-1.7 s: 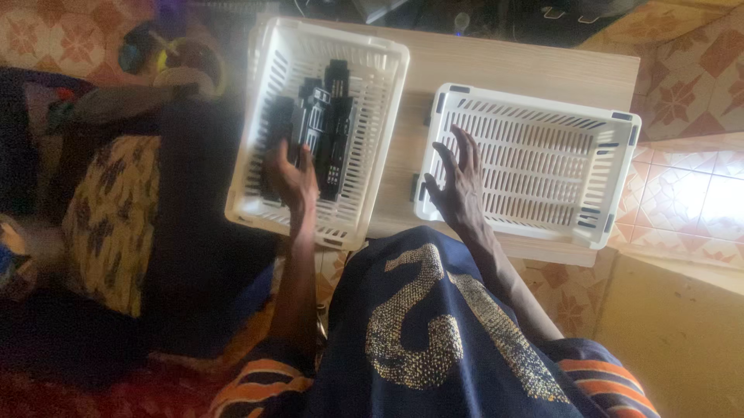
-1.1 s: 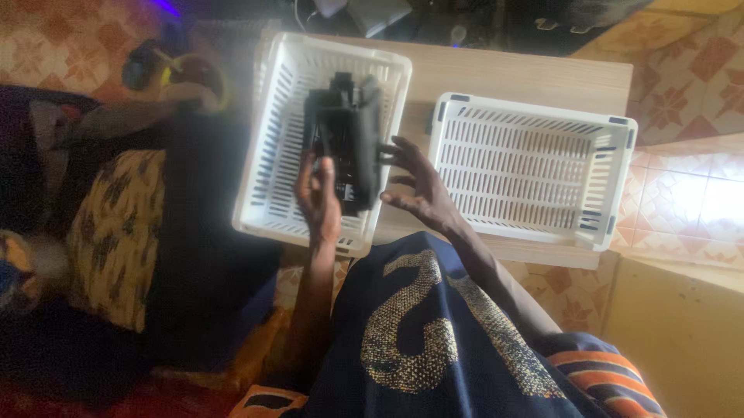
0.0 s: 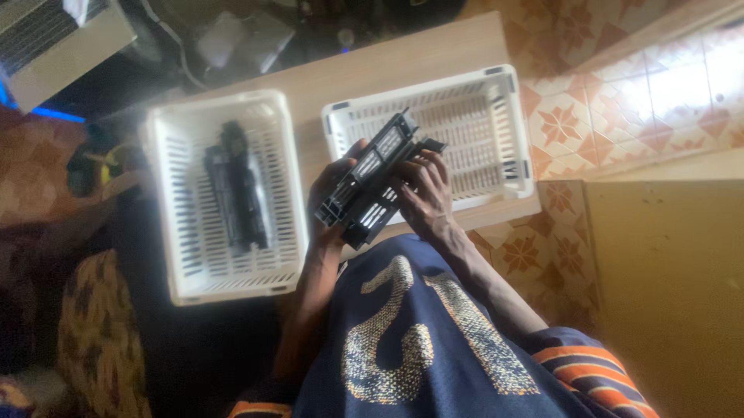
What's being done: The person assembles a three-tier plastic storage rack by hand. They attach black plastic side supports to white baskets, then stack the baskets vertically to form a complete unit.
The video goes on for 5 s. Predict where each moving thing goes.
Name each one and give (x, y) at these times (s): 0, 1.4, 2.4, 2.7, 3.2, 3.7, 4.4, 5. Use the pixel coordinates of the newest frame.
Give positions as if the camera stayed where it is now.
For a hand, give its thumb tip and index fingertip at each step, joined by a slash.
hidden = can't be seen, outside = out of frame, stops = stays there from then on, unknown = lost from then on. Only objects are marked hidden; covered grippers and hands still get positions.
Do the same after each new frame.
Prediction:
wide black corner support: (378, 178) (555, 50) (532, 39) (543, 43) (543, 48) (542, 59) (519, 58) (532, 63)
left hand: (344, 207)/(349, 161) (473, 94)/(478, 78) (474, 88)/(480, 69) (478, 85)/(480, 69) (510, 59)/(507, 60) (495, 76)/(497, 69) (474, 83)/(478, 75) (384, 171)/(381, 166)
right hand: (397, 189)/(390, 179) (534, 69)/(547, 44) (521, 62)/(523, 51) (524, 65)/(524, 55) (517, 76)/(515, 74) (527, 75)/(523, 52) (507, 75)/(509, 63) (463, 150)/(479, 129)

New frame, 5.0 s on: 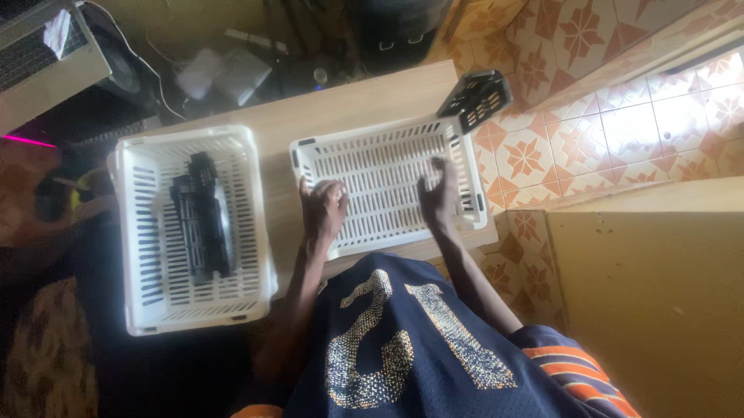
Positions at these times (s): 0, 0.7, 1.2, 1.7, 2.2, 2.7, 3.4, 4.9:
wide black corner support: (205, 230) (205, 230) (191, 221) (242, 196) (295, 205) (282, 131) (278, 122) (281, 123)
left hand: (345, 194)/(343, 189) (342, 237)/(343, 233) (232, 221)/(223, 227) (286, 210)/(283, 214) (280, 212)/(273, 197) (281, 167)/(270, 159) (282, 156)/(273, 152) (284, 141)/(272, 141)
right hand: (422, 177)/(436, 157) (384, 224)/(392, 183) (383, 222)/(392, 183) (295, 245)/(283, 216) (326, 219)/(315, 203) (314, 133)/(311, 133) (305, 127)/(301, 115) (302, 131)/(298, 125)

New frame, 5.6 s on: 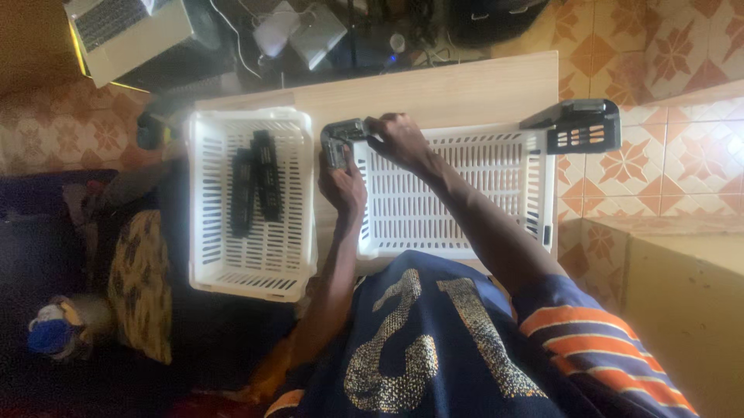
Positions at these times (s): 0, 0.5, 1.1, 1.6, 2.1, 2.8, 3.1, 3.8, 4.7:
wide black corner support: (344, 138) (338, 137) (342, 129) (354, 126) (376, 123) stops
narrow black slotted support: (267, 175) (267, 175) (267, 175) (267, 175) (267, 175) (289, 180) (368, 220) (552, 264) (714, 259)
left hand: (347, 147)/(336, 152) (344, 149)/(335, 149) (354, 145)/(352, 136) (357, 143)/(345, 122) (313, 182)/(301, 171) (299, 215)/(301, 212) (361, 253)/(374, 237) (512, 293)/(517, 282) (589, 232)/(595, 211)
right hand: (369, 131)/(368, 132) (360, 135)/(363, 134) (389, 158)/(388, 130) (354, 231)/(370, 187) (356, 226)/(371, 189) (372, 225)/(376, 209) (381, 241)/(388, 213) (535, 273)/(540, 240) (692, 247)/(691, 230)

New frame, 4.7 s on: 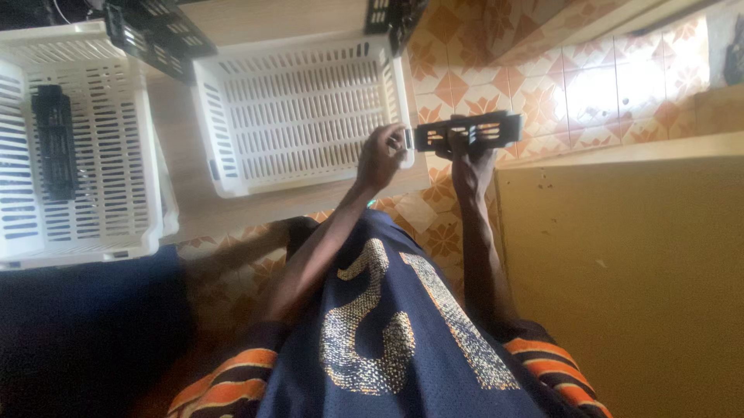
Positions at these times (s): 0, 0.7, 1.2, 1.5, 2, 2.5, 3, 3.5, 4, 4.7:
narrow black slotted support: (467, 132) (442, 116) (413, 135) (410, 135) (414, 117) stops
narrow black slotted support: (55, 142) (55, 142) (55, 142) (55, 142) (55, 142) (55, 142) (105, 137) (118, 132) (194, 159) (220, 202)
left hand: (404, 147)/(403, 126) (412, 151)/(404, 118) (416, 146)/(413, 117) (409, 145)/(406, 118) (390, 162)/(385, 124) (201, 178)/(200, 173) (105, 167)/(73, 153) (125, 172)/(61, 151) (199, 171)/(210, 169) (245, 204)/(237, 181)
right hand: (455, 128)/(457, 117) (436, 117)/(436, 111) (407, 135)/(410, 143) (403, 138)/(407, 142) (403, 139)/(426, 121) (318, 179)/(325, 179) (246, 202)/(248, 188) (256, 199)/(256, 186) (233, 201)/(238, 190) (269, 177)/(266, 184)

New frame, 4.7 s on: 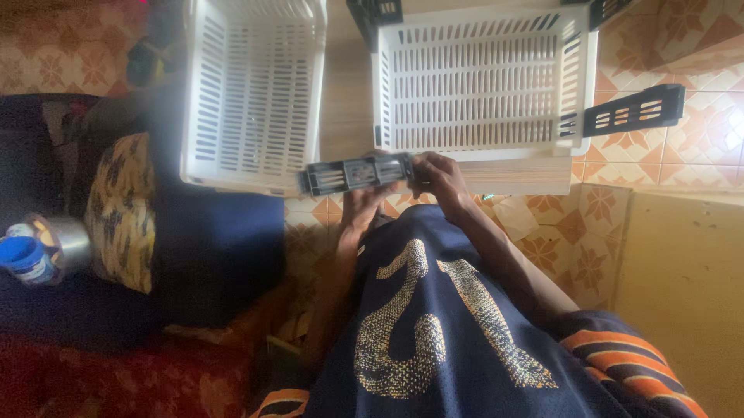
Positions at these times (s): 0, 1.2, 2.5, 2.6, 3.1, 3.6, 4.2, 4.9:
narrow black slotted support: (357, 174) (343, 137) (368, 139) (371, 141) (373, 144) (382, 154) (384, 148) (389, 135)
white slotted plastic basket: (253, 93) (253, 93) (253, 93) (253, 93) (253, 93) (253, 93) (253, 93) (259, 109)
left hand: (397, 184)/(386, 158) (377, 148)/(363, 122) (391, 149)/(379, 127) (390, 152)/(377, 127) (392, 155)/(385, 132) (384, 150)/(385, 139) (361, 173)/(353, 155) (319, 205)/(307, 194)
right hand: (422, 160)/(415, 166) (408, 165)/(408, 154) (381, 138)/(390, 132) (378, 138)/(387, 136) (383, 143)/(390, 144) (387, 146)/(393, 146) (405, 152)/(405, 142) (318, 172)/(331, 159)

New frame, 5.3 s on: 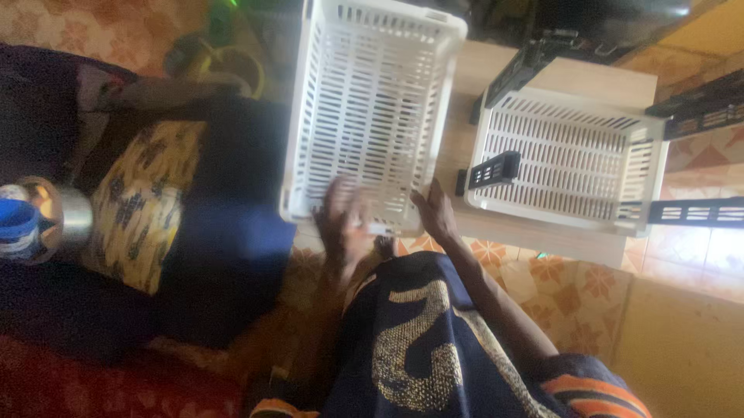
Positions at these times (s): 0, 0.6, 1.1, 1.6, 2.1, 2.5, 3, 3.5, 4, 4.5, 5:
white slotted plastic basket: (372, 116) (377, 210) (538, 315) (567, 310) (633, 246) (672, 191) (676, 186) (673, 187) (671, 181) (683, 184) (646, 180)
left hand: (365, 193)/(360, 185) (352, 247)/(345, 253) (502, 314)/(507, 289) (502, 294)/(488, 280) (556, 233)/(544, 201) (569, 130)/(558, 106) (565, 108)/(557, 66) (557, 65)/(569, 63) (550, 66)/(565, 72) (590, 66)/(595, 70) (623, 63)/(624, 61)
right hand: (414, 195)/(421, 181) (478, 280)/(489, 268) (566, 347)/(566, 333) (589, 360)/(578, 352) (615, 319)/(609, 314) (648, 282)/(648, 273) (684, 269)/(671, 256) (686, 267)/(677, 256) (686, 264)/(675, 255) (711, 274)/(688, 260) outside

